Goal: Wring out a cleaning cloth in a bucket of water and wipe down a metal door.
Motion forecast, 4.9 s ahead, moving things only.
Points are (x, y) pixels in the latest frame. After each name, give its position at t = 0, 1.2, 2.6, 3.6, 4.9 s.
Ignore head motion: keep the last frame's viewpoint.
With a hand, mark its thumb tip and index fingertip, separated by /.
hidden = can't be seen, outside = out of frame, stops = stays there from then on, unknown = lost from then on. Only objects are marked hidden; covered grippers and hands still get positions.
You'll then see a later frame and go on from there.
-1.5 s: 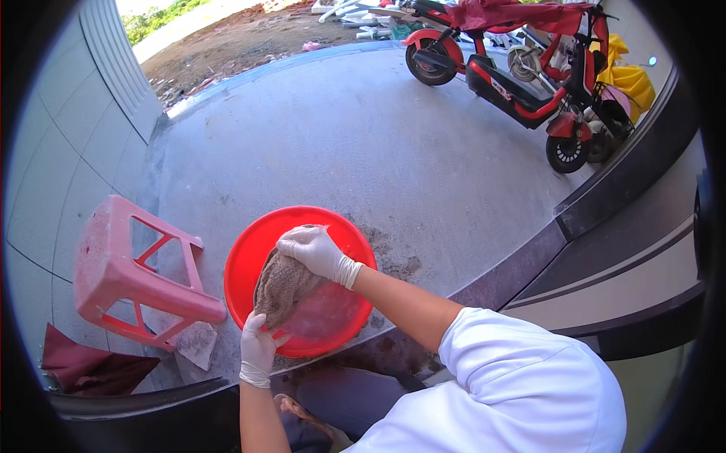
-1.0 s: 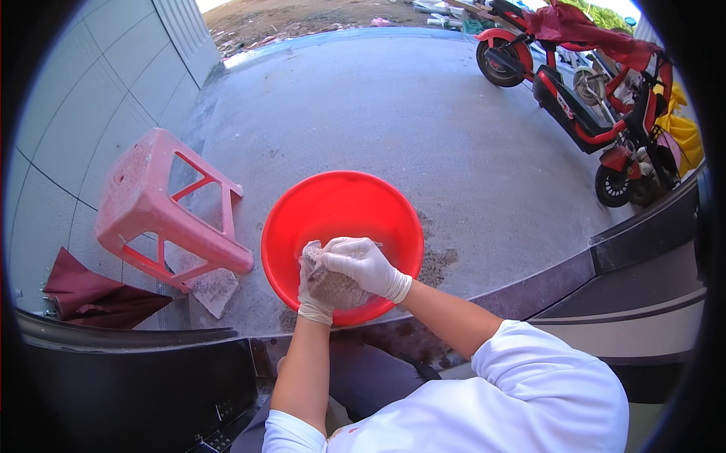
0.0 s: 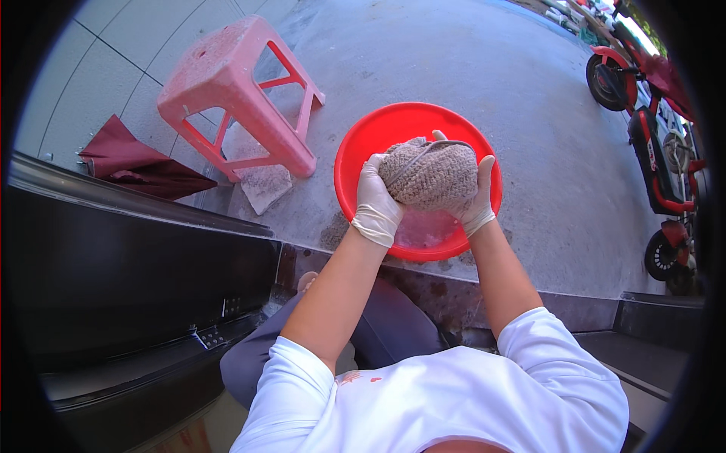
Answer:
beige cleaning cloth: (429, 173) (431, 186) (440, 154) (444, 178) (280, 259)
left hand: (384, 151)/(400, 142) (428, 173)/(424, 168) (468, 174)/(466, 171) (486, 221)/(494, 211) (219, 219)/(219, 228)
right hand: (494, 152)/(439, 143) (425, 153)/(408, 158) (474, 149)/(452, 154) (419, 178)/(423, 188) (390, 211)/(343, 147)

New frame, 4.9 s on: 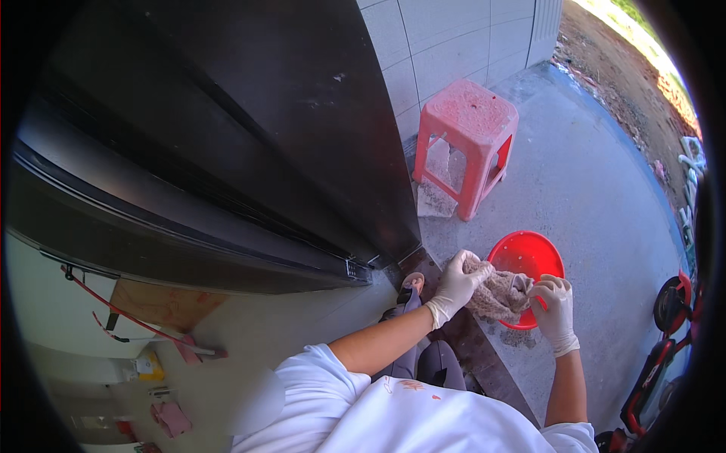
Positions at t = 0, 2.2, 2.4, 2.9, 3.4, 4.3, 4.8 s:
beige cleaning cloth: (499, 294) hidden hidden (365, 74) hidden hidden hidden
left hand: (489, 267)/(481, 266) (86, 177)/(50, 184) (80, 187)/(46, 190) (80, 185)/(50, 181) (92, 172)/(53, 178) unknown

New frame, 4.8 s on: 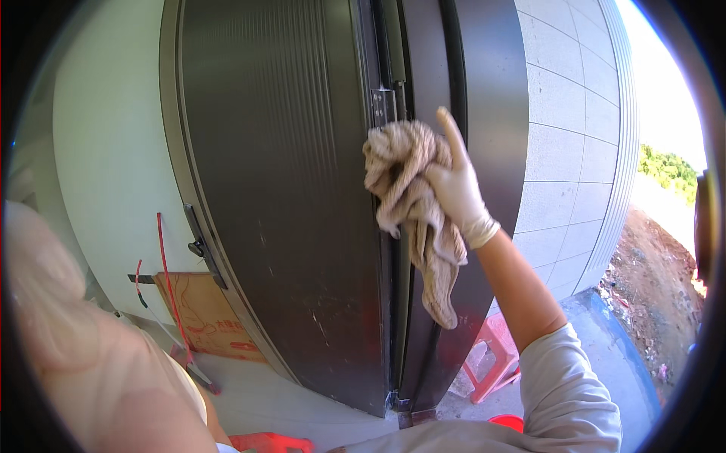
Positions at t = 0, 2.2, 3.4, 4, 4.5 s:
beige cleaning cloth: (414, 193) hidden (401, 241) (400, 314) (370, 9)
left hand: outside/(20, 254) (331, 399)/(331, 382) (376, 187)/(352, 190) (366, 180)/(350, 187) (377, 184)/(364, 191)

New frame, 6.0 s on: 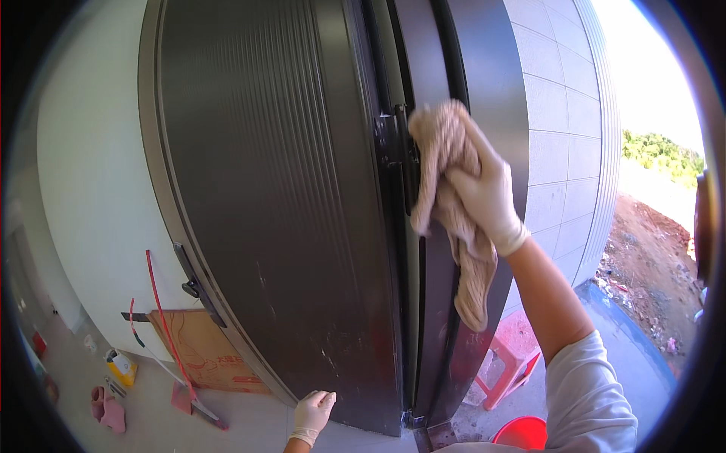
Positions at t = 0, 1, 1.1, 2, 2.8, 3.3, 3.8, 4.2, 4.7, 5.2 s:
beige cleaning cloth: (450, 187) (428, 203) (440, 232) (439, 290) (434, 344) (408, 435) (461, 256) (445, 322) (429, 396) (429, 405)
left hand: (334, 396)/(332, 398) outside outside outside outside outside (408, 446)/(407, 444) (437, 440)/(438, 438) (422, 429)/(424, 426) (398, 436)/(398, 435)
right hand: (450, 168)/(457, 116) (440, 220)/(438, 180) (433, 238)/(426, 205) (445, 277)/(435, 253) (433, 333)/(428, 315) (415, 430)/(419, 404) (466, 226)/(483, 196) (459, 300)/(469, 286) (435, 393)/(444, 385) (437, 402)/(438, 387)

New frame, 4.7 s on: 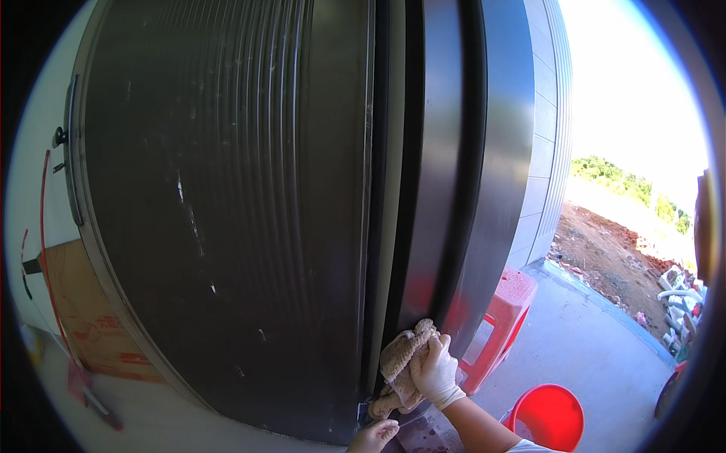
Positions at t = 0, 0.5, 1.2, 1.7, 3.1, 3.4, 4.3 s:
beige cleaning cloth: (405, 362) (419, 371) (412, 360) (371, 417) (374, 363) (349, 134) (359, 446)
left hand: (395, 427)/(396, 423) (357, 445)/(356, 443) outside outside (317, 386)/(307, 378) (320, 380)/(312, 376) (308, 377)/(298, 377)
right hand: (414, 354)/(429, 335) (431, 362)/(433, 326) (367, 370)/(367, 357) (362, 414)/(362, 404) (380, 342)/(392, 306) (384, 69)/(411, 46) (360, 427)/(368, 423)

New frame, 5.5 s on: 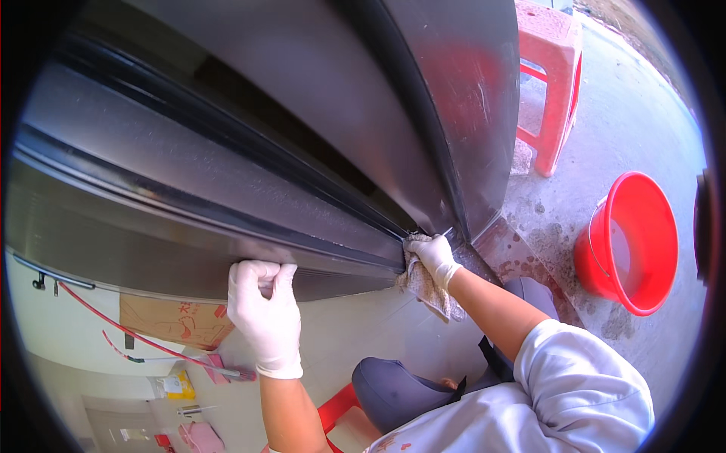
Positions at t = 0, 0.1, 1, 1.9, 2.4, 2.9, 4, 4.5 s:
beige cleaning cloth: (424, 281) (418, 288) (413, 278) (399, 261) (451, 263) (434, 261) (439, 268) (421, 215)
right hand: (407, 246)/(409, 250) (406, 256)/(409, 258) (401, 251)/(419, 241) (398, 241)/(389, 214) (454, 250)/(462, 232) (444, 231)/(453, 226) (442, 245)/(450, 233) (417, 193)/(453, 175)

